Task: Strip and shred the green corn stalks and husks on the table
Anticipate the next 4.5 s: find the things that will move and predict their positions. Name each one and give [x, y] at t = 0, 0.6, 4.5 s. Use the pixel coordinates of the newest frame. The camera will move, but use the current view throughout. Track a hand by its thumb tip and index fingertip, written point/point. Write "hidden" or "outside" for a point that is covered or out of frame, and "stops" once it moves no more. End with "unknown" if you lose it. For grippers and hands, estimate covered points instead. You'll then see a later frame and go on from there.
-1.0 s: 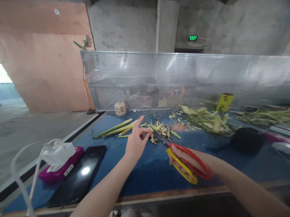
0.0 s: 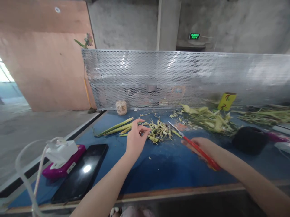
red and yellow scissors: [189, 145] [200, 143] [200, 143]
left hand: [149, 130]/[144, 123] [157, 140]/[157, 140] [153, 135]/[154, 124]

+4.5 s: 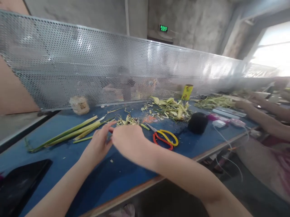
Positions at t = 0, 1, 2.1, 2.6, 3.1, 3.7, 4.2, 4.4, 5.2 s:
red and yellow scissors: [159, 135] [159, 135] [155, 138] [157, 136] [147, 139] [122, 148] [125, 148] [124, 149] [140, 141]
short pale corn stalk piece: hidden [119, 128] [117, 126] [121, 131] [120, 131] [121, 132] [123, 132] [124, 136] [117, 127]
left hand: [115, 136]/[116, 124] [114, 130]/[111, 123] [113, 131]/[101, 121] [115, 135]/[108, 122] [111, 136]/[108, 120] [111, 138]/[111, 122] [113, 138]/[112, 123] [113, 141]/[114, 128] [110, 134]/[105, 119]
right hand: [118, 136]/[119, 136] [121, 130]/[124, 134] [161, 141]/[164, 140] [167, 140]/[166, 139] unknown

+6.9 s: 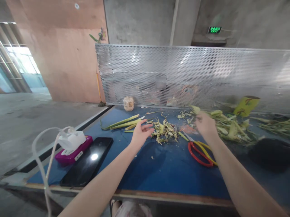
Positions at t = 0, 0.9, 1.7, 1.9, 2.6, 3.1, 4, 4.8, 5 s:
red and yellow scissors: [195, 147] [195, 147] [195, 147] [195, 147] [195, 147] [195, 147] [193, 151] [199, 136] [191, 138]
broad yellow-green corn husk: [126, 125] [131, 123] [134, 113] [147, 112] [150, 110] [149, 113] [137, 119] stops
left hand: [155, 129]/[148, 121] [124, 124]/[126, 118] [128, 117]/[126, 111] [143, 118]/[138, 112] [149, 117]/[143, 115] [150, 118]/[144, 116] [146, 120]/[137, 120] [148, 121]/[140, 120] [146, 120]/[142, 120]
right hand: [197, 120]/[195, 116] [183, 124]/[181, 127] [182, 124]/[181, 126] [178, 123]/[177, 126] [163, 130]/[163, 129] [163, 127]/[162, 128] [193, 132]/[194, 132] [202, 144]/[203, 146] unknown

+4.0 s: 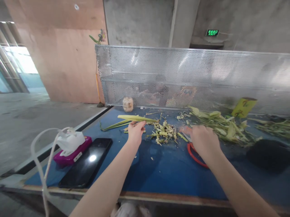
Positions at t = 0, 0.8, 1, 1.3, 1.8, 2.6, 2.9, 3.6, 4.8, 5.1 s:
red and yellow scissors: [193, 151] [199, 137] [191, 138] [172, 142] [169, 143] [193, 150] [194, 153] stops
broad yellow-green corn husk: [137, 119] [137, 118] [138, 119] [135, 118] [140, 119] [137, 118] [138, 118] [144, 117] [161, 127] [160, 129]
left hand: [146, 121]/[137, 121] [148, 121]/[140, 120] [146, 121]/[142, 121] [143, 119]/[141, 119] [150, 120]/[147, 119] [147, 120]/[142, 119] [150, 121]/[142, 119] [153, 124]/[144, 119] [161, 126]/[152, 114] [155, 121]/[146, 113]
right hand: [193, 132]/[193, 132] [202, 145]/[203, 146] unknown

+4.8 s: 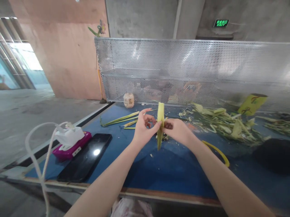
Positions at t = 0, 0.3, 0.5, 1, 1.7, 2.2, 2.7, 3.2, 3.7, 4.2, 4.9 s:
broad yellow-green corn husk: [160, 124] [159, 126] [160, 125] [164, 129] [163, 132] [164, 134] [157, 137] [136, 107] [130, 119] stops
long green-tipped corn stalk: [121, 118] [121, 118] [121, 118] [121, 118] [121, 118] [121, 118] [121, 118] [121, 118] [126, 117] [132, 108] [146, 101]
left hand: [161, 123]/[151, 110] [154, 118]/[146, 110] [153, 116]/[146, 110] [156, 119]/[154, 112] [157, 126]/[152, 116] [159, 126]/[153, 116] [155, 122]/[148, 114] [137, 106]/[137, 100] [126, 116]/[127, 111] [137, 105]/[135, 101] [148, 96]/[144, 95]
right hand: [162, 128]/[161, 131] [162, 127]/[161, 129] [165, 125]/[163, 127] [169, 128]/[167, 133] [165, 120]/[166, 121] [168, 120]/[169, 122] [162, 125]/[167, 128] [163, 123]/[163, 129] [162, 125]/[161, 132] [162, 124]/[161, 130] [161, 136]/[159, 134]

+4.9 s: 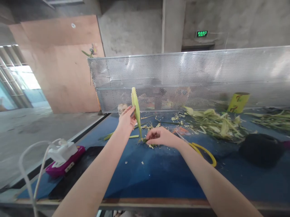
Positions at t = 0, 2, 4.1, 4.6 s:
red and yellow scissors: [197, 149] [191, 155] [182, 152] [181, 153]
long green-tipped corn stalk: [137, 111] [130, 119] [132, 119] [135, 120]
left hand: [135, 107]/[132, 106] [131, 119]/[127, 121] [134, 120]/[131, 121] [137, 121]/[133, 121]
right hand: [148, 143]/[148, 141] [180, 156]/[187, 164] [173, 153]/[182, 166] [171, 152]/[183, 169]

